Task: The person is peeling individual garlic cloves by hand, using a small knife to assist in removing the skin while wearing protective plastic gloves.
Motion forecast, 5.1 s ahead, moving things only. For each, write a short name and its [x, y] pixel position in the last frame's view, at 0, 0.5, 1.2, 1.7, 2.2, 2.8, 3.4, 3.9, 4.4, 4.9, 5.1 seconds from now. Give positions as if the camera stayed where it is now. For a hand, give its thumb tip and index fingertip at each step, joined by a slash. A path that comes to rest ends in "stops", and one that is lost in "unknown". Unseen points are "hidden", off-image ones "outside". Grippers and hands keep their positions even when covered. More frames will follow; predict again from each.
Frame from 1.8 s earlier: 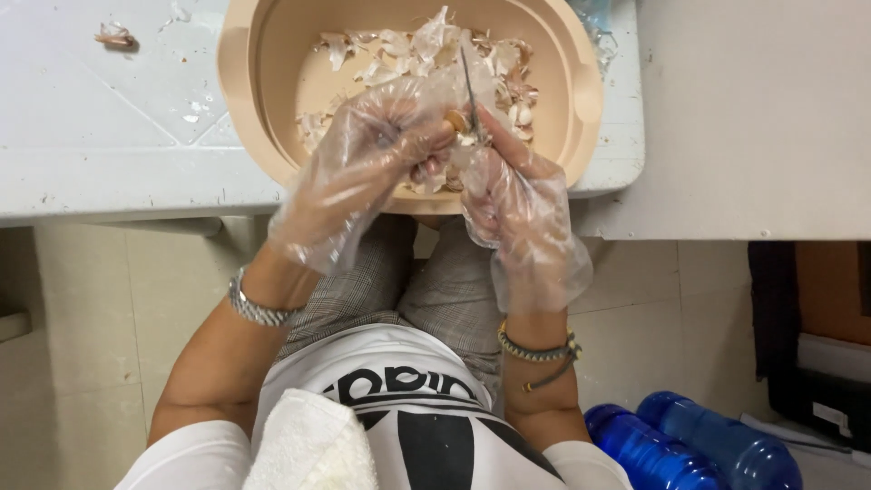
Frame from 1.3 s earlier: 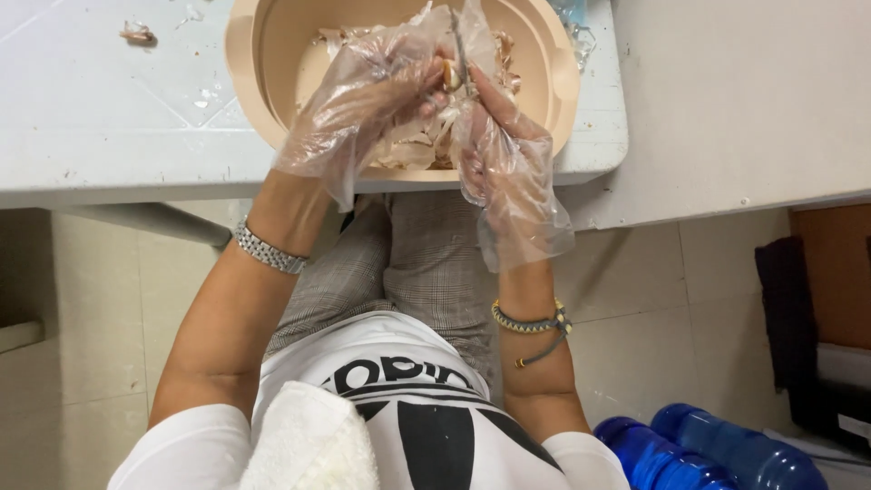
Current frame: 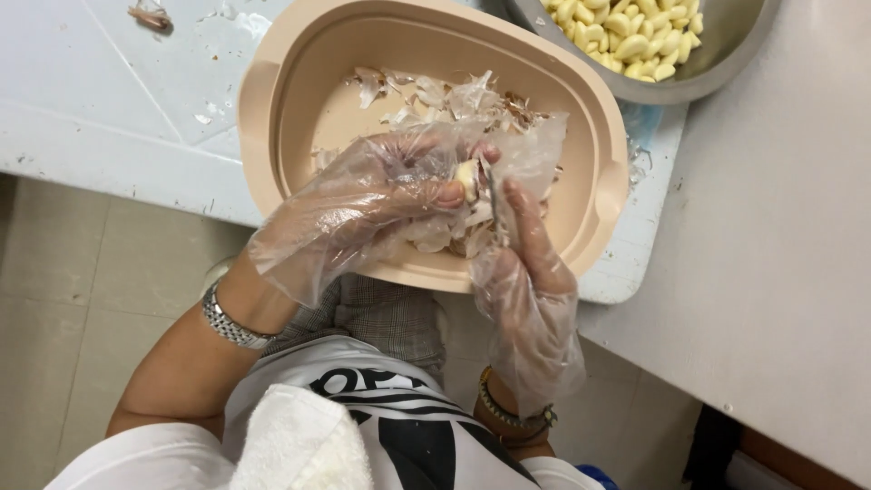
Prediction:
garlic clove: [468, 177] [466, 220] [447, 176] [450, 188] [423, 192] [439, 201] [461, 205] [433, 182] [427, 177] [430, 174] [436, 181]
small knife with green handle: [498, 229] [479, 221] [466, 228] [477, 233] [511, 222] [472, 244] [476, 239] [474, 238] [491, 235] [467, 243] [456, 244]
left hand: [467, 192]/[498, 150] [462, 247]/[475, 217] [447, 203]/[475, 155] [446, 212]/[470, 150] [429, 219]/[462, 160] [429, 206]/[459, 169] [406, 229]/[418, 175] [425, 200]/[448, 164] [417, 181]/[442, 154] [422, 180]/[454, 148] [431, 188]/[459, 158]
right hand: [516, 255]/[517, 192] [498, 240]/[494, 197] [449, 254]/[489, 188] [470, 265]/[500, 202] [503, 235]/[525, 195] [476, 265]/[490, 188] [473, 262]/[490, 204] [496, 220]/[475, 255] [517, 219]/[478, 254] [462, 259]/[502, 191] [449, 264]/[475, 204]

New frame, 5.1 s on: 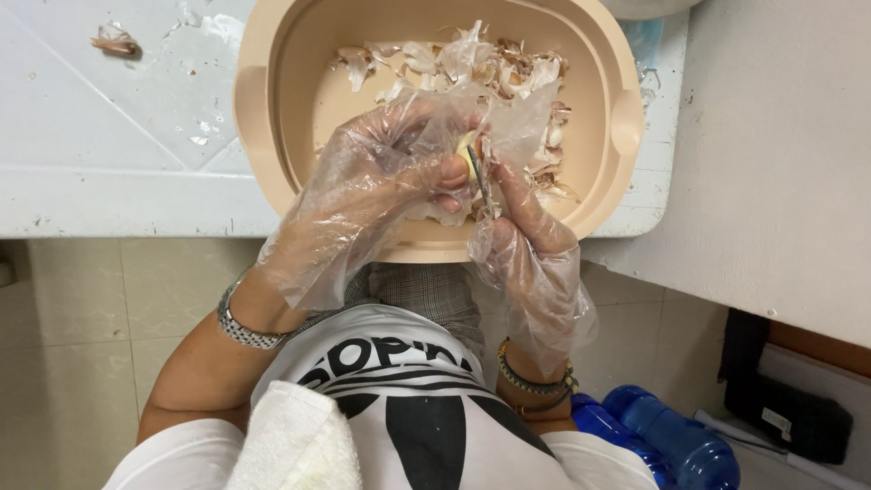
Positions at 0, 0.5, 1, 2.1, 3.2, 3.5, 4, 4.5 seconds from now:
garlic clove: [468, 152] [466, 167] [465, 168] [468, 174] [454, 201] [454, 193] [456, 180] [451, 177]
small knife with green handle: [490, 210] [507, 201] [519, 186] [500, 201] [498, 208] [514, 190] [483, 213] [478, 205]
left hand: [468, 162]/[484, 123] [460, 180]/[472, 147] [465, 175]/[485, 149] [455, 172]/[472, 160] [452, 185]/[468, 176] [442, 188]/[465, 150] [450, 182]/[452, 144] [454, 185]/[461, 146]
right hand: [487, 231]/[501, 164] [512, 214]/[511, 168] [516, 201]/[532, 138] [508, 206]/[496, 167] [509, 206]/[471, 166] [519, 218]/[523, 156] [508, 198]/[465, 181] [501, 228]/[486, 182]

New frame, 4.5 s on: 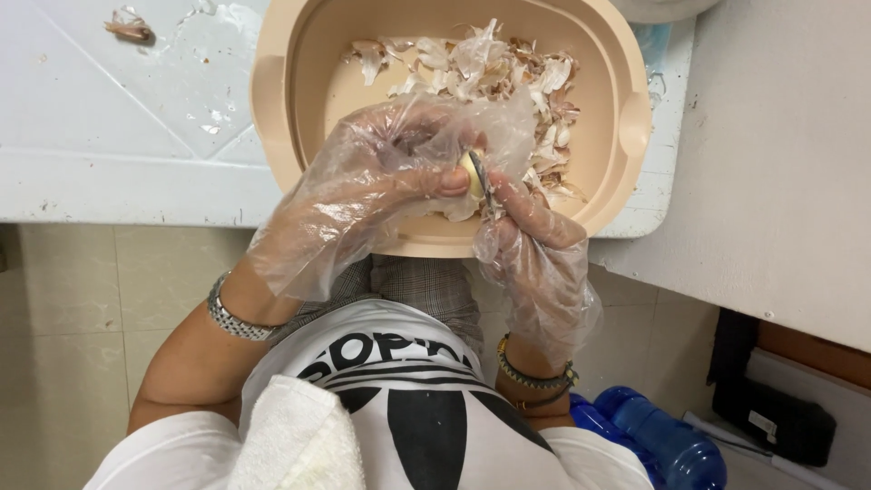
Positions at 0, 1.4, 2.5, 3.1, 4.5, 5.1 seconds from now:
garlic clove: [471, 173] [480, 168] [480, 178] [483, 175] [487, 185] [482, 180]
small knife with green handle: [489, 203] [495, 219] [506, 215] [494, 222] [500, 218] [490, 223]
left hand: [474, 182]/[481, 143] [473, 177]/[486, 134] [467, 177]/[467, 117] [474, 170]/[485, 153] [481, 179]/[493, 164] [477, 177]/[489, 157]
right hand: [511, 227]/[497, 180] [494, 257]/[513, 184] [503, 235]/[512, 178] [491, 251]/[502, 190] [510, 214]/[490, 172] [482, 254]/[500, 194]

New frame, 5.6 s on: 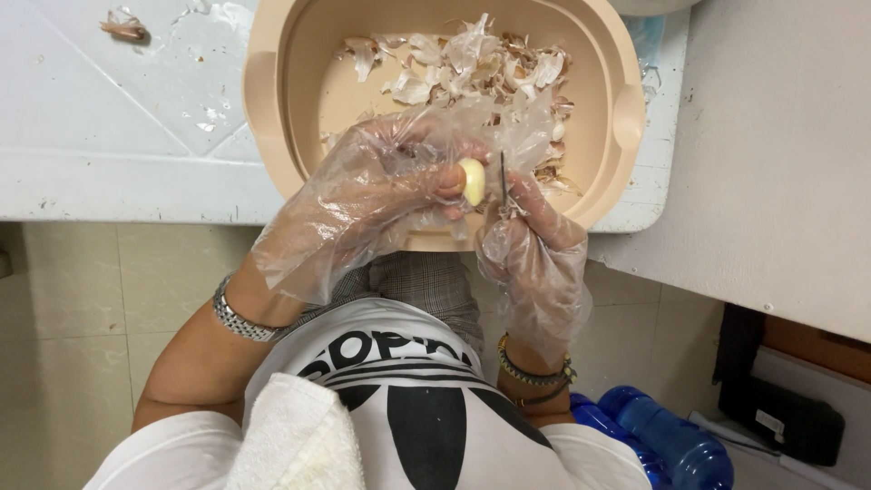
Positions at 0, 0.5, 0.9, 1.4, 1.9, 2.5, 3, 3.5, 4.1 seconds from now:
small knife with green handle: [505, 207] [480, 216] [489, 206] [482, 214] [491, 209] [486, 215] [482, 204] [509, 199] [484, 214]
left hand: [467, 176]/[488, 157] [463, 173]/[465, 141] [468, 175]/[465, 157] [467, 165]/[478, 145] [471, 168]/[480, 148] [469, 164]/[472, 145] [466, 165]/[464, 151] [463, 173]/[483, 142] [464, 168]/[482, 146]
right hand: [506, 233]/[513, 175] [476, 246]/[487, 178] [489, 242]/[498, 179] [484, 244]/[497, 181] [497, 211]/[472, 171] [490, 245]/[499, 181] [481, 232]/[489, 183] [511, 227]/[514, 166] [487, 238]/[498, 177]

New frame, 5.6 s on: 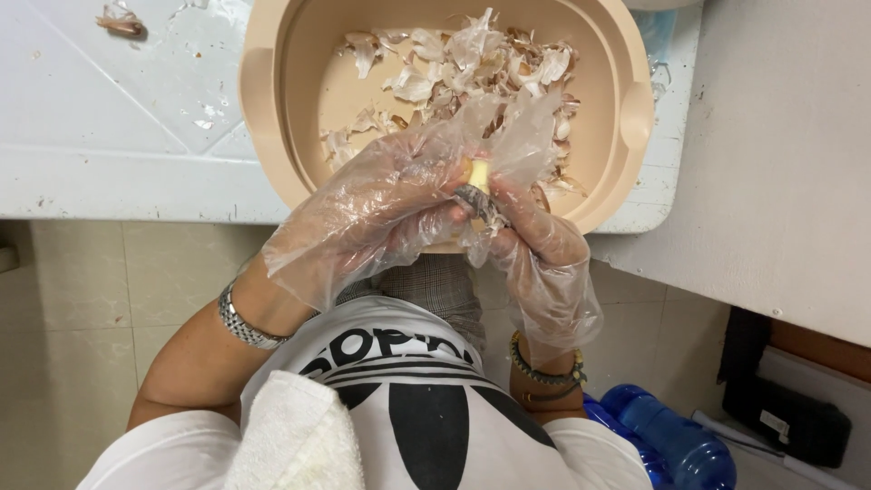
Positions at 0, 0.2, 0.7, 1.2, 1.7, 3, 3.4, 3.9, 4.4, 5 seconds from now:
garlic clove: [479, 176] [479, 174] [482, 184] [479, 172] [485, 178] [478, 166] [481, 177] [484, 193] [469, 152] [485, 152]
small knife with green handle: [491, 216] [490, 210] [513, 206] [491, 213] [500, 204] [497, 202] [505, 206] [521, 201] [558, 173] [501, 198]
left hand: [467, 180]/[481, 158] [469, 176]/[481, 165] [475, 172]/[493, 150] [468, 166]/[487, 137] [478, 171]/[494, 147] [469, 161]/[484, 140] [470, 175]/[489, 132] [476, 193]/[498, 139] [460, 154]/[474, 119] [470, 152]/[486, 124]
right hand: [490, 238]/[497, 182] [490, 234]/[497, 184] [522, 208]/[494, 168] [489, 238]/[494, 179] [502, 220]/[495, 172] [501, 229]/[505, 178] [508, 232]/[515, 176] [523, 223]/[533, 163] [555, 200]/[572, 130] [497, 224]/[524, 151]

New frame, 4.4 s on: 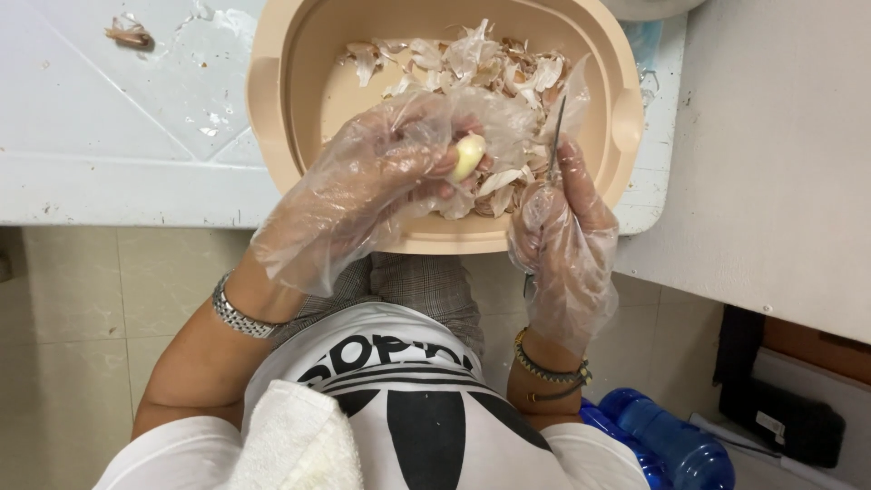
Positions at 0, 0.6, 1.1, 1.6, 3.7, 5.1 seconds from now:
garlic clove: [467, 157] [482, 156] [483, 161] [474, 153] [481, 125] [476, 156]
small knife with green handle: [551, 177] [498, 201] [534, 164] [515, 190] [490, 177] [517, 191]
left hand: [459, 159]/[471, 126] [468, 157]/[483, 130] [474, 165]/[486, 122] [469, 163]/[492, 123] [460, 137]/[488, 105] [468, 144]/[481, 111]
right hand: [549, 202]/[564, 136] [494, 226]/[518, 156] [529, 190]/[543, 135] [518, 211]/[515, 140] [503, 206]/[501, 164] [518, 220]/[539, 140]

